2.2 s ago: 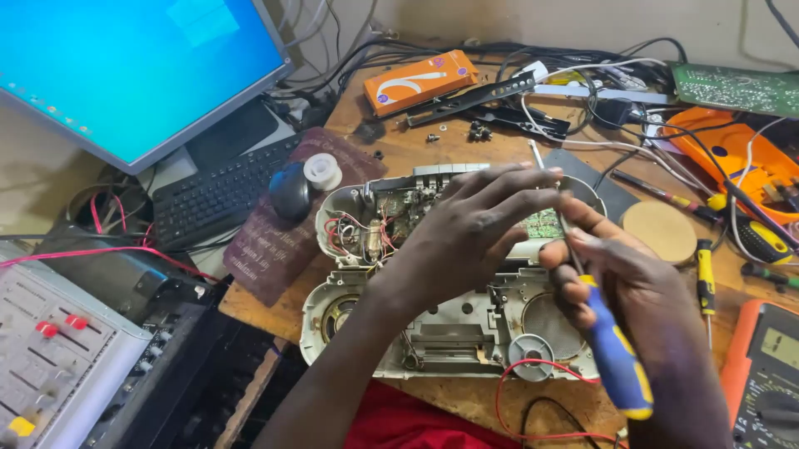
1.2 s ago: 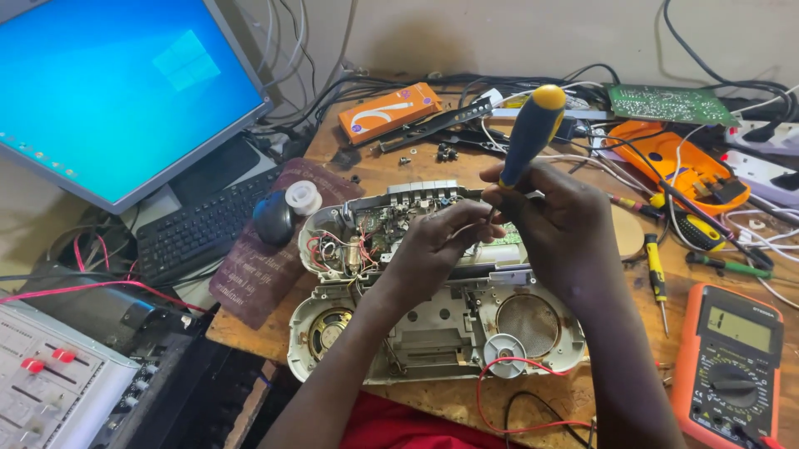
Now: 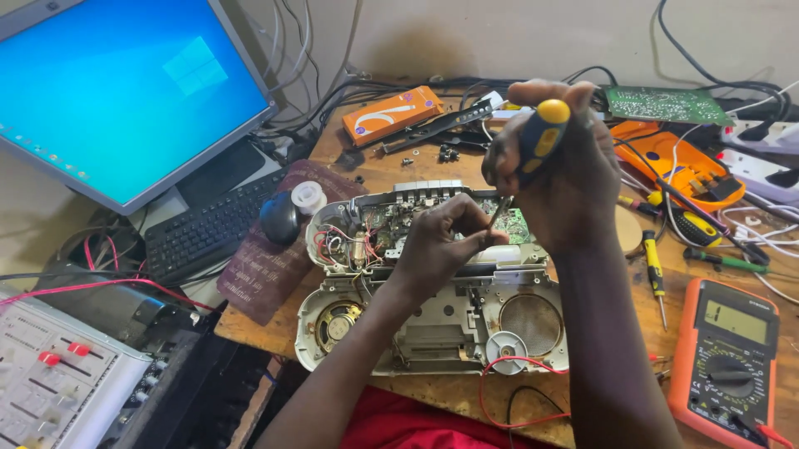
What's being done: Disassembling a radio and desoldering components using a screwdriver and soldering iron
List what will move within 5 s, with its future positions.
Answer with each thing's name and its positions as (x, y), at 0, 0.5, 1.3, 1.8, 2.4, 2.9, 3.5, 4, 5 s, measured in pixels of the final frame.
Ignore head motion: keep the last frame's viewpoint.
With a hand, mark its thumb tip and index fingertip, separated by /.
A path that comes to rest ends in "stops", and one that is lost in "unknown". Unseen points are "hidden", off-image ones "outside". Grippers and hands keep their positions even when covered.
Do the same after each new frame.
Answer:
blue and yellow screwdriver: (531, 156) (505, 142) (531, 149) (503, 150) (512, 147) (516, 142) (532, 139) (762, 138) (587, 106)
left hand: (507, 242)/(486, 236) (511, 232)/(476, 228) (478, 262)/(477, 241) (479, 251)/(473, 244) (487, 249)/(471, 241) (480, 254)/(473, 242) (489, 246)/(480, 242) (597, 315)/(608, 310) (503, 215)/(510, 207)
right hand: (584, 92)/(515, 96) (486, 147)/(500, 114) (481, 191)/(489, 146) (476, 203)/(493, 213) (500, 200)/(478, 183) (493, 202)/(479, 181) (495, 197)/(494, 196) (706, 202)/(713, 182) (531, 125)/(530, 112)

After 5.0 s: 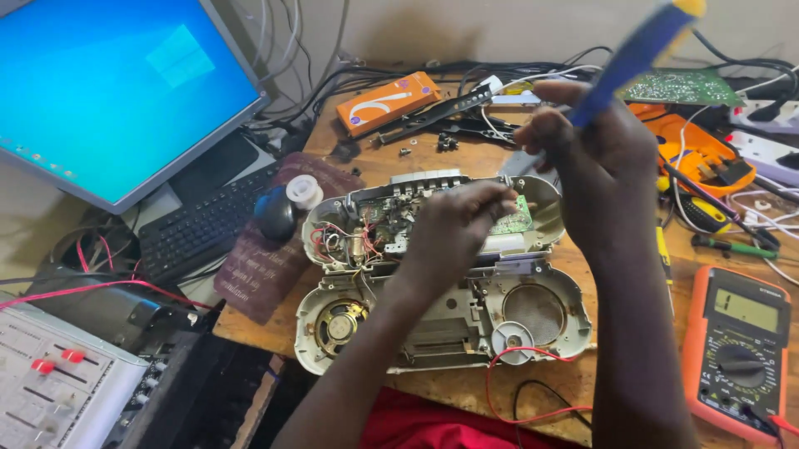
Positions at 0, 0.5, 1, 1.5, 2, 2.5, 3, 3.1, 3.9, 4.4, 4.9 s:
blue and yellow screwdriver: (602, 90) (457, 67) (396, 82) (388, 88) (352, 99) (347, 90) (347, 94) (340, 99) (349, 91) (354, 94) (357, 91)
left hand: (510, 208)/(517, 198) (358, 202)/(379, 186) (376, 211)/(380, 202) (373, 211)/(378, 202) (383, 184)/(390, 179) (384, 185)/(390, 181) (385, 183)/(390, 164) (383, 184)/(391, 177) (382, 181)/(387, 164) (384, 189)/(389, 172) (376, 207)/(378, 193)
right hand: (541, 112)/(539, 98) (414, 86)/(429, 80) (362, 110)/(374, 100) (356, 114)/(370, 105) (332, 141)/(332, 143) (335, 89)/(325, 36) (345, 67)/(324, 32) (348, 79)/(315, 47) (355, 52)/(322, 24) (366, 71)/(321, 15) (347, 122)/(347, 27)

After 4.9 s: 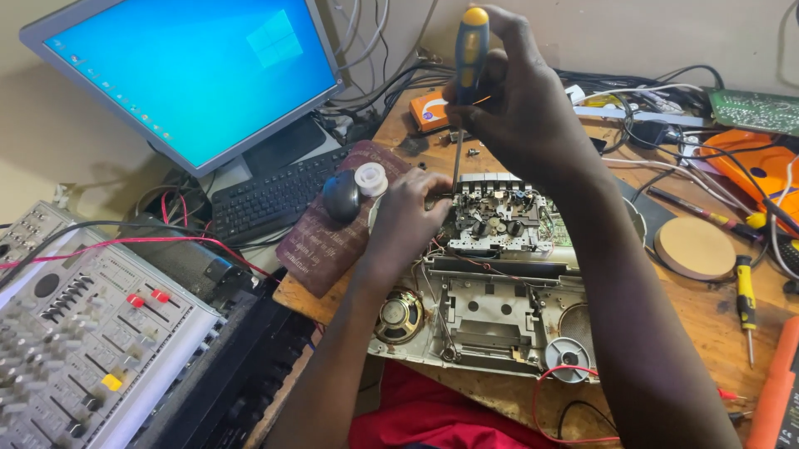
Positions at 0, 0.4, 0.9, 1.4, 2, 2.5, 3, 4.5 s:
blue and yellow screwdriver: (466, 87) (474, 94) (522, 84) (618, 111) (567, 181) (574, 181) (588, 187) (606, 193)
left hand: (449, 203)/(453, 190) (452, 200)/(455, 191) (459, 199)/(457, 198) (462, 200)/(466, 193) (465, 196)/(450, 204) (454, 197)/(453, 204) (457, 193)/(449, 206) (444, 209)/(446, 204)
right hand: (449, 116)/(470, 24) (445, 130)/(447, 92) (478, 123)/(496, 50) (553, 157)/(585, 88) (535, 204)/(545, 165) (539, 204)/(553, 166) (558, 204)/(573, 151) (577, 205)/(593, 156)

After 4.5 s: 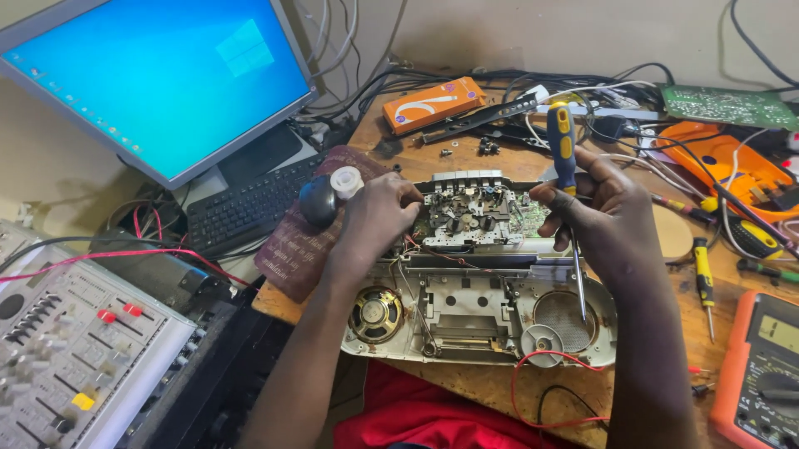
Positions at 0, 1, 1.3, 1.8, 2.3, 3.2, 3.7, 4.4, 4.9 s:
blue and yellow screwdriver: (567, 181) (588, 277) (650, 260) (655, 294) (669, 247) (515, 217) (519, 216) (531, 191) (543, 164)
cassette deck mechanism: (468, 211) (468, 211) (468, 211) (474, 209) (472, 209) (468, 209) (467, 207) (471, 197) (475, 183)
left hand: (419, 206)/(420, 201) (545, 270)/(546, 283) (533, 252)/(530, 254) (477, 232)/(464, 198) (467, 256)/(448, 182) (448, 257)/(442, 189) (448, 251)/(440, 189) (447, 234)/(435, 178) (449, 196)/(438, 167)
right hand: (540, 194)/(553, 147) (573, 288)/(567, 284) (630, 269)/(633, 268) (638, 305)/(643, 311) (648, 268)/(659, 251) (520, 242)/(514, 217) (522, 237)/(517, 207) (518, 205)/(520, 196) (527, 182)/(528, 171)

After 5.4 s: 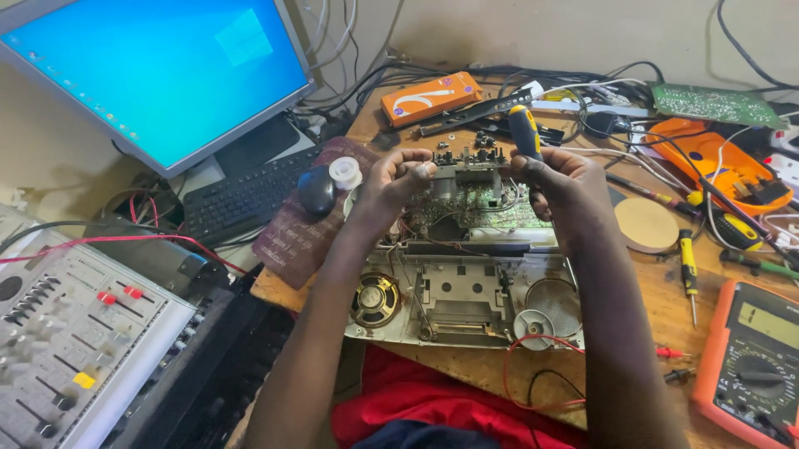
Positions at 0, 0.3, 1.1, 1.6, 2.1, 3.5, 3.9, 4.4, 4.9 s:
blue and yellow screwdriver: (528, 147) (541, 157) (561, 185) (563, 159) (564, 175) (573, 176) (579, 175) (577, 176) (558, 160)
cassette deck mechanism: (469, 166) (470, 169) (476, 183) (477, 167) (478, 171) (490, 164) (495, 163) (486, 172) (478, 167)
left hand: (433, 165)/(428, 152) (439, 184)/(429, 151) (449, 201)/(441, 163) (459, 207)/(431, 161) (442, 216)/(433, 208) (363, 224)/(372, 200) (375, 211)/(376, 204) (442, 210)/(441, 192) (450, 201)/(443, 180)
right hand: (514, 159)/(513, 157) (519, 170)/(521, 164) (530, 195)/(521, 175) (535, 172)/(525, 148) (532, 192)/(525, 164) (547, 197)/(549, 174) (549, 195)/(557, 172) (544, 195)/(555, 176) (531, 160)/(522, 156)

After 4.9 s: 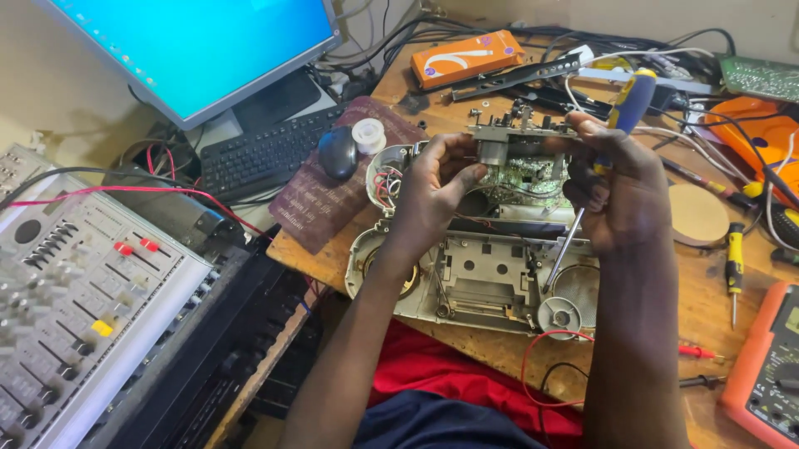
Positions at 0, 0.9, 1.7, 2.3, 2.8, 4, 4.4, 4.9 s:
blue and yellow screwdriver: (617, 131) (640, 124) (593, 143) (596, 144) (589, 148) (601, 151) (529, 175) (495, 173)
cassette deck mechanism: (522, 135) (490, 123) (501, 127) (498, 131) (513, 126) (502, 130) (477, 115) (476, 120)
left hand: (486, 170)/(478, 147) (452, 151)/(438, 135) (443, 147)/(446, 135) (454, 156)/(444, 134) (469, 178)/(453, 145) (465, 163)/(446, 134) (446, 143)/(432, 128) (434, 147)/(431, 132)
right hand: (585, 129)/(574, 124) (590, 131)/(598, 111) (557, 154)/(558, 143) (552, 150)/(560, 145) (557, 165)/(559, 152) (567, 153)/(560, 144) (517, 208)/(517, 178) (496, 195)/(498, 173)

